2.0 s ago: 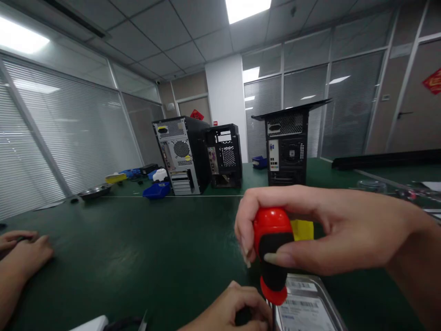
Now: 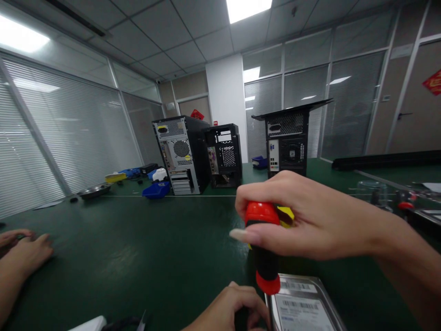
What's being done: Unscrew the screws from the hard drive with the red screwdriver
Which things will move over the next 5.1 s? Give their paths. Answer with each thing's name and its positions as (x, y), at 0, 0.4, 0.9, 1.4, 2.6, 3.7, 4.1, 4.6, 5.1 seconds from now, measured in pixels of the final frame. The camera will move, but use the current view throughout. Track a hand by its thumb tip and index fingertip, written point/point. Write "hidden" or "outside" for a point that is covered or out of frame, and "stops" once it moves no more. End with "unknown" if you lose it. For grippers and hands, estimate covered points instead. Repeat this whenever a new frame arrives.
red and black screwdriver: (265, 256) (271, 254) (273, 253) (276, 264) (273, 252) (275, 262) (277, 264) (275, 269) (274, 262)
right hand: (234, 247)/(257, 235) (236, 254)/(272, 238) (256, 224)/(257, 236) (257, 270)/(242, 248) (247, 234)/(261, 235) (249, 254)/(247, 253) (261, 233)/(239, 249) (263, 255)/(261, 262) (255, 254)/(267, 254)

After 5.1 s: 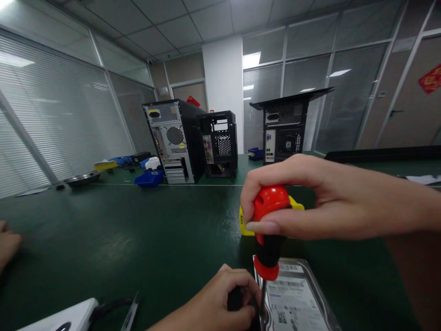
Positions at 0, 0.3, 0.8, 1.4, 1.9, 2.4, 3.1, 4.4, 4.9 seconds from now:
red and black screwdriver: (269, 243) (269, 242) (265, 242) (269, 239) (269, 242) (278, 242) (271, 235) (267, 238) (268, 239)
left hand: (252, 316)/(262, 308) (249, 317)/(261, 308) (249, 320)/(261, 315) (250, 320)/(254, 317) (250, 320)/(259, 311) (257, 321)/(257, 318) (254, 320)/(255, 317) stops
right hand: (248, 235)/(260, 235) (259, 236)/(246, 224) (237, 234)/(251, 225) (248, 226)/(248, 221) (242, 247)/(247, 221) (273, 244)/(247, 211) (241, 231)/(252, 222) (236, 212)/(259, 223) (229, 220)/(253, 221)

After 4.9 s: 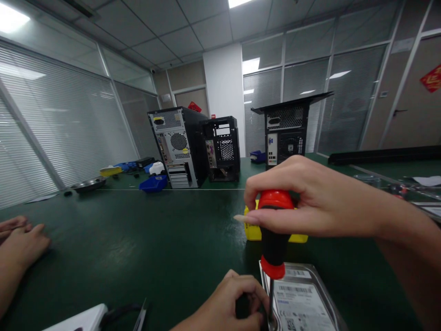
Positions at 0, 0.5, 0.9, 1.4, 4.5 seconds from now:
red and black screwdriver: (275, 244) (272, 243) (277, 242) (276, 243) (283, 248)
left hand: (255, 326)/(260, 323) (254, 324)/(260, 323) (254, 325)/(262, 323) (254, 325)/(261, 323) (243, 226)/(249, 227)
right hand: (238, 226)/(259, 226) (247, 223)/(261, 226) (235, 237)/(285, 219) (245, 217)/(271, 222) (261, 222)/(243, 192)

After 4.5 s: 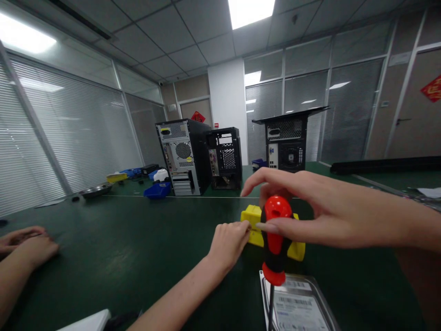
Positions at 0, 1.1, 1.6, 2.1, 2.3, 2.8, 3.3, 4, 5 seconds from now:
red and black screwdriver: (276, 250) (277, 247) (286, 244) (281, 244) (280, 245) (280, 246) (279, 246) stops
yellow plastic bin: (271, 233) (258, 233) (258, 233) (258, 233) (258, 233) (273, 233) stops
right hand: (258, 228)/(243, 201) (272, 242)/(267, 223) (273, 243)/(270, 224) (266, 244)/(266, 226) (267, 241)/(267, 228) (265, 243)/(265, 227) (266, 244)/(266, 228) (266, 243)/(266, 227) (265, 240)/(267, 228)

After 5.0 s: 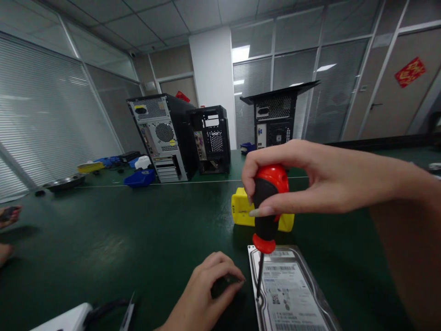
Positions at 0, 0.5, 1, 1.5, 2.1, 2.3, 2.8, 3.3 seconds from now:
left hand: (238, 283)/(244, 286) (246, 297)/(249, 284) (247, 302)/(252, 291) (255, 311)/(255, 298) (257, 304)/(258, 297) (255, 303)/(258, 296) (255, 302)/(257, 297) (255, 298)/(251, 290)
right hand: (252, 217)/(254, 203) (254, 214)/(253, 200) (255, 215)/(254, 203) (258, 216)/(255, 201) (255, 216)/(254, 203) (255, 216)/(254, 201) (254, 223)/(256, 207) (254, 229)/(258, 209)

